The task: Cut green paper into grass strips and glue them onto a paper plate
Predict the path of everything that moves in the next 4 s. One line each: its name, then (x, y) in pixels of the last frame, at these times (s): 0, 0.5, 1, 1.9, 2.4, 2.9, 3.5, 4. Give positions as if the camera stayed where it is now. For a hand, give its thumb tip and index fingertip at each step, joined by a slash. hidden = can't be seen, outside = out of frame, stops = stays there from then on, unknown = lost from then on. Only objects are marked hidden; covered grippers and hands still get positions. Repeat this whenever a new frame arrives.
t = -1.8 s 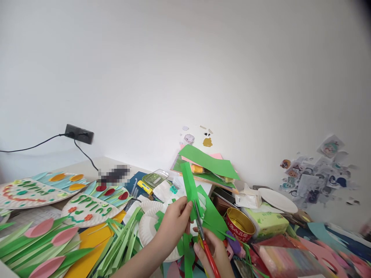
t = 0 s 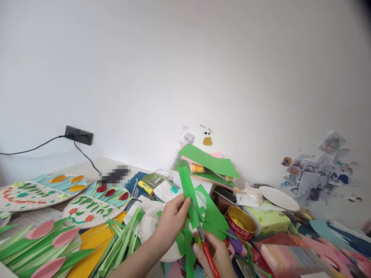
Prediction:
bunch of green paper strips: (190, 196) (192, 199) (193, 200) (195, 207) (196, 209) (197, 211) (199, 212) (200, 213)
left hand: (192, 197)/(187, 211) (191, 197)/(184, 210) (192, 198)/(186, 211) (195, 201)/(187, 213) (195, 199)/(186, 213) (197, 201)/(189, 215) (200, 204)/(191, 219) (204, 207)/(194, 222)

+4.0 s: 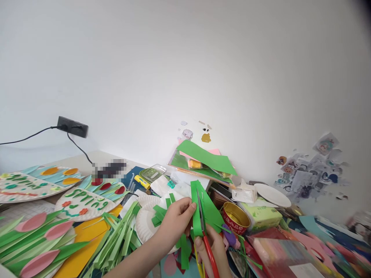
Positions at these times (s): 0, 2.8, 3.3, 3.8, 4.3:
scissors with red and yellow handles: (205, 236) hidden hidden hidden (197, 271)
bunch of green paper strips: (197, 208) (176, 196) (189, 205) (201, 219) (167, 195)
left hand: (201, 202)/(191, 216) (184, 183)/(184, 190) (195, 199)/(193, 209) (212, 220)/(205, 235) (177, 183)/(175, 194)

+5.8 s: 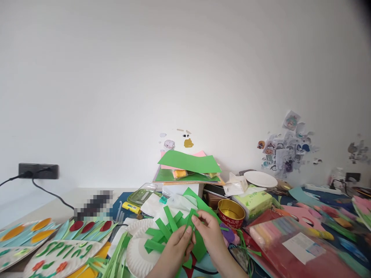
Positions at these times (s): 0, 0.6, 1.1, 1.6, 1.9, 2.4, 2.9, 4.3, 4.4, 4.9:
bunch of green paper strips: (188, 230) (190, 229) (155, 217) (169, 219) (190, 243) (189, 238) (188, 232) (176, 222) (174, 223) (193, 237)
left hand: (195, 225)/(193, 242) (197, 229)/(197, 243) (160, 203)/(161, 214) (175, 208)/(177, 223) (195, 227)/(199, 254) (199, 230)/(199, 250) (196, 226)/(193, 241) (182, 218)/(185, 227) (180, 216)/(183, 227) (203, 234)/(200, 249)
right hand: (192, 215)/(198, 224) (193, 216)/(202, 225) (185, 271)/(175, 254) (193, 240)/(190, 251) (197, 219)/(192, 219) (195, 218)/(195, 223) (197, 214)/(194, 221) (179, 232)/(187, 241) (178, 240)/(186, 246) (197, 214)/(196, 223)

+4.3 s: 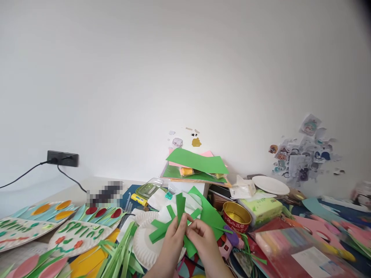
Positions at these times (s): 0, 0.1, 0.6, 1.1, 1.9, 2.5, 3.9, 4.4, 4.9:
bunch of green paper strips: (180, 217) (179, 217) (196, 233) (196, 234) (177, 239) (163, 220) (186, 239) (170, 229) (160, 224)
left hand: (186, 214)/(189, 223) (184, 211)/(187, 223) (207, 232)/(203, 246) unknown
right hand: (183, 227)/(190, 237) (181, 235)/(189, 241) (202, 211)/(200, 220) (200, 217)/(199, 221) (193, 225)/(189, 219) (183, 238)/(179, 245) (207, 210)/(211, 217) (199, 215)/(193, 205) (204, 218)/(195, 221)

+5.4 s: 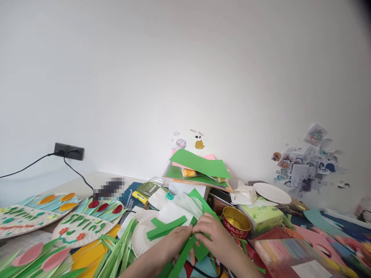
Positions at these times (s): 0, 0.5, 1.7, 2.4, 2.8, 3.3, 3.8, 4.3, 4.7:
bunch of green paper strips: (182, 246) (185, 246) (169, 230) (164, 219) (184, 236) (185, 235) (183, 236) (182, 238) (182, 242)
left hand: (196, 221)/(199, 244) (202, 229)/(201, 245) (187, 217)/(186, 238) (177, 196)/(180, 212) (194, 215)/(199, 235) (198, 219)/(198, 239) (197, 220)/(197, 240) (193, 212)/(197, 234) (195, 218)/(197, 244)
right hand: (199, 233)/(192, 239) (197, 222)/(198, 230) (184, 209)/(187, 215) (187, 235)/(182, 243) (194, 215)/(197, 221) (198, 208)/(196, 208) (221, 198)/(221, 194) (192, 212)/(195, 215) (190, 215)/(192, 214)

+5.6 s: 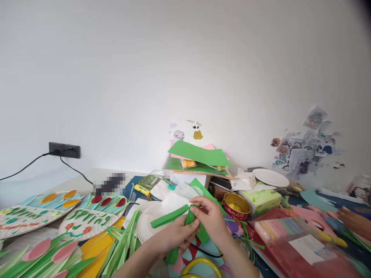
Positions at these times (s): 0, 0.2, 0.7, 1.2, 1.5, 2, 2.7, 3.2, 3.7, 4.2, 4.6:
bunch of green paper strips: (183, 232) (182, 227) (152, 205) (176, 212) (179, 215) (184, 223) (189, 224) (193, 223) (197, 215) (198, 210) (193, 215)
single green paper strip: (170, 216) (170, 216) (167, 218) (187, 211) (180, 219) hidden hidden hidden hidden hidden hidden
left hand: (202, 216)/(193, 227) (195, 206)/(195, 220) (159, 182)/(160, 192) unknown
right hand: (193, 206)/(191, 204) (193, 198)/(191, 196) (178, 219)/(168, 217) (186, 203)/(187, 213) (182, 210)/(187, 222) (199, 201)/(193, 189) (194, 204)/(188, 204) (199, 203)/(190, 205) (209, 192)/(204, 197) (205, 198)/(203, 193) (198, 201)/(198, 203)

